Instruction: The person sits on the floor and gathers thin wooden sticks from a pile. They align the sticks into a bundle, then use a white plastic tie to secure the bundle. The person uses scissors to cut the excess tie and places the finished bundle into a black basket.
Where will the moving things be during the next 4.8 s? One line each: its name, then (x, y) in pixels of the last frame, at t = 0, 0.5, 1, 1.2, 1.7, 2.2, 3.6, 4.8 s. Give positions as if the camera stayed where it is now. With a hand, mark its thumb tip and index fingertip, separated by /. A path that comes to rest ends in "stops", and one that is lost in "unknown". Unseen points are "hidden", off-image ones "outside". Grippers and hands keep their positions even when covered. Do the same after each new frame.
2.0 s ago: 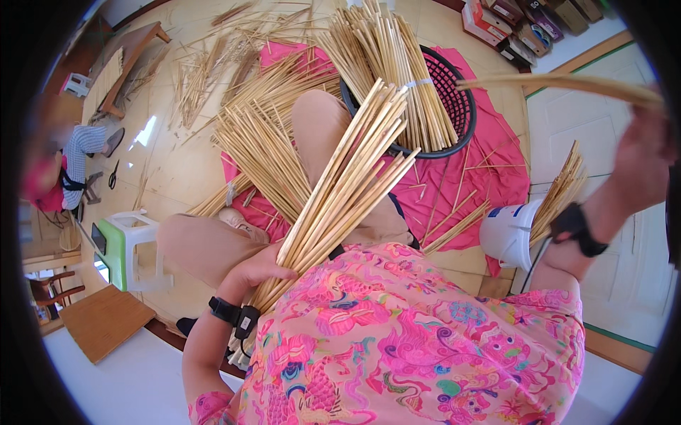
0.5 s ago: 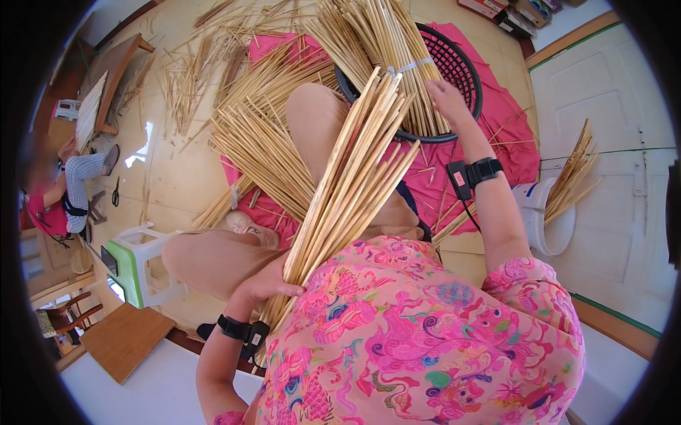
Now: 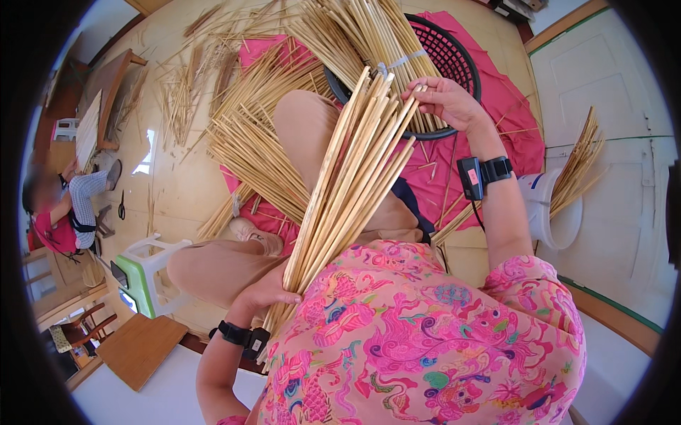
single thin wooden stick: hidden (365, 184) (374, 157) (374, 155) (558, 37) (413, 141) (393, 145) (360, 202)
right hand: (417, 93)/(408, 86) (402, 129)/(404, 118) (430, 81)/(420, 77) (377, 145)/(366, 156) (598, 59)/(583, 42) (368, 191)/(366, 182) (335, 240)/(331, 235) (342, 146)/(335, 143)

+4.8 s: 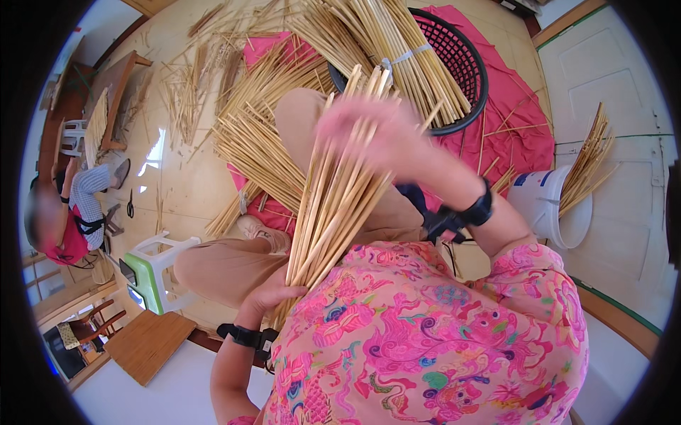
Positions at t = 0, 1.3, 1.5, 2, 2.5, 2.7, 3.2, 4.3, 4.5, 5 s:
single thin wooden stick: hidden hidden (379, 132) (390, 95) (589, 38) (397, 114) (397, 154) (376, 193) (382, 195) hidden
right hand: (345, 146)/(338, 142) (380, 96)/(382, 98) (420, 39)/(414, 42) (401, 67)/(396, 70) (572, 5)/outside (412, 114)/(402, 108) (355, 228)/(360, 222) (440, 44)/(445, 38) (450, 67)/(449, 75) (426, 71)/(398, 80)

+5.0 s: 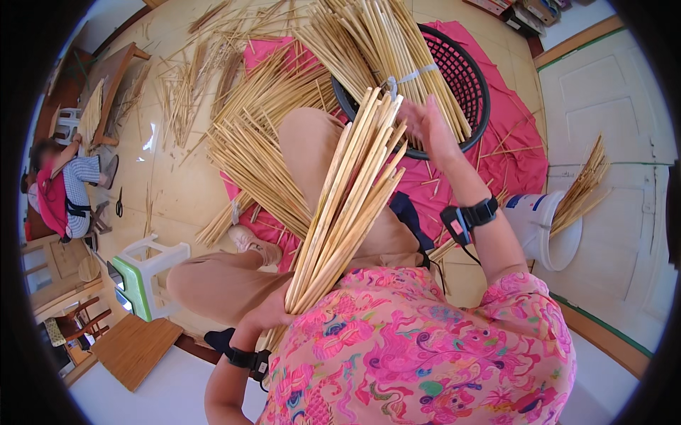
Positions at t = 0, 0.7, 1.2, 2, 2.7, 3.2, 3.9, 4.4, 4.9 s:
bundle of thin wooden sticks: (340, 218) (340, 217) (340, 220) (336, 221) (288, 214) (277, 215) (274, 190) (283, 184) (292, 160)
left hand: (314, 321)/(314, 276) (314, 321)/(315, 278) (317, 319)/(317, 276) (314, 317)/(315, 274) (304, 302)/(312, 263) (308, 281)/(297, 247) (295, 226)/(304, 207) (306, 214)/(304, 190) (320, 178)/(285, 128)
right hand: (431, 96)/(400, 101) (391, 111)/(363, 114) (370, 96)/(350, 104) (376, 237)/(362, 235) (280, 218)/(262, 202) (263, 193)/(258, 189) (266, 157)/(261, 132) (273, 140)/(269, 139) (291, 102)/(281, 98)

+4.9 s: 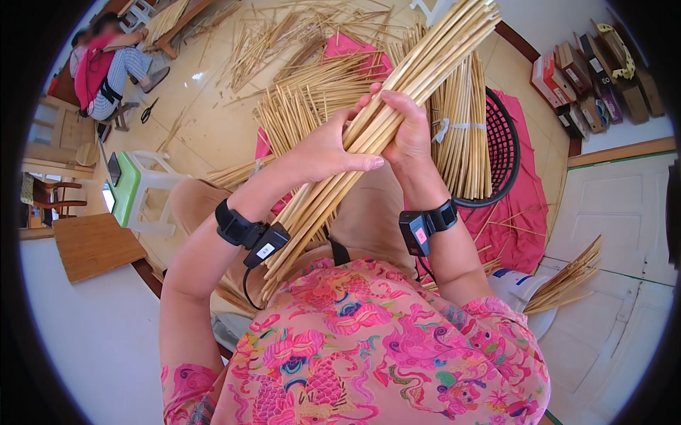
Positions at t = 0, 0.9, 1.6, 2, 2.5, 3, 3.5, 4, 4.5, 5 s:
bundle of thin wooden sticks: (370, 133) (517, 110) (595, 140) (556, 111) (520, 90) (501, 82) (487, 87) hidden hidden hidden
left hand: (378, 161)/(361, 112) (262, 128)/(272, 112) (257, 165)/(260, 160) (259, 192)/(262, 186) (271, 197)/(269, 193) (273, 204)/(267, 198) (271, 189)/(269, 191) (292, 189)/(290, 193) (293, 182)/(284, 185) (256, 170)/(260, 171)
right hand: (386, 93)/(378, 86) (593, 119)/(590, 111) (612, 136)/(622, 144) (548, 110)/(565, 112) (505, 105)/(518, 101) (490, 111)/(495, 110) (498, 130)/(503, 130) (382, 112)/(373, 101) (341, 153)/(351, 159) (347, 166)/(360, 167)

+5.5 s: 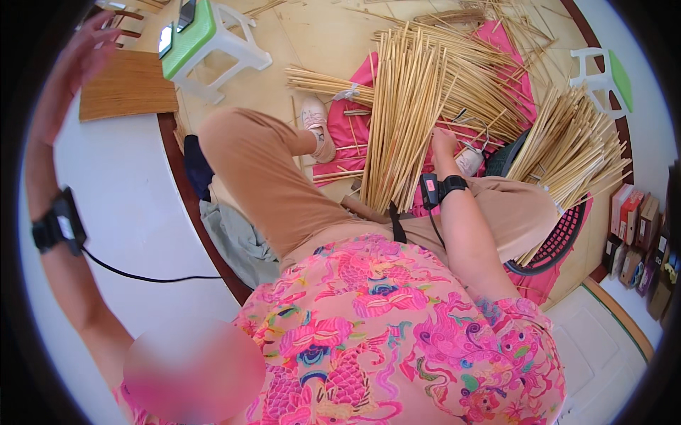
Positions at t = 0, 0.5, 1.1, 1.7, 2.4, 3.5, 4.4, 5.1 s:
large pile of loose wooden sticks: (402, 119) (402, 119) (396, 121) (379, 105) (381, 108) stops
right hand: (426, 126)/(432, 128) (428, 124)/(426, 127) (406, 146)/(418, 150) (377, 134)/(382, 126) (388, 141)/(398, 135) (375, 150)/(379, 144) (364, 148)/(365, 135) (318, 156)/(313, 142)

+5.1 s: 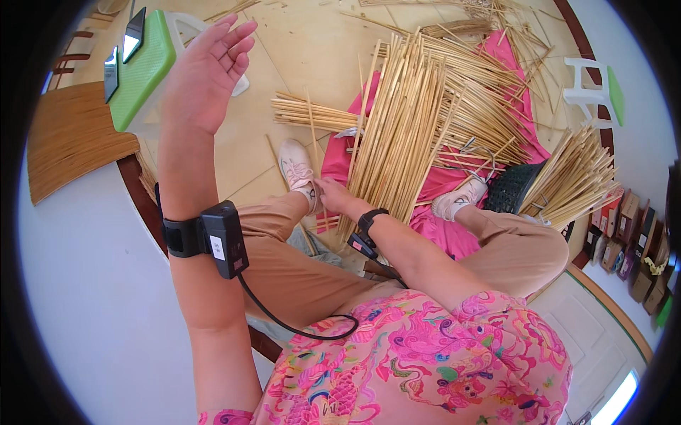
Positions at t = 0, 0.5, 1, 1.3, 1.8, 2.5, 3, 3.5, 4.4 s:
single thin wooden stick: hidden hidden hidden hidden (465, 96) (329, 0) outside (299, 5) (537, 135)
left hand: (220, 27)/(236, 21) outside (265, 2)/outside (258, 2)/(273, 2) (329, 10)/outside (342, 18)/(340, 20) outside/(300, 8) (324, 7)/(328, 27) (328, 94)/(306, 76)
right hand: (321, 194)/(314, 177) (392, 179)/(394, 167) (369, 153)/(372, 145) (371, 146)/(373, 140) (449, 126)/(445, 122) (453, 125)/(461, 117) (373, 172)/(377, 159) (409, 169)/(414, 163) (524, 142)/(521, 137)

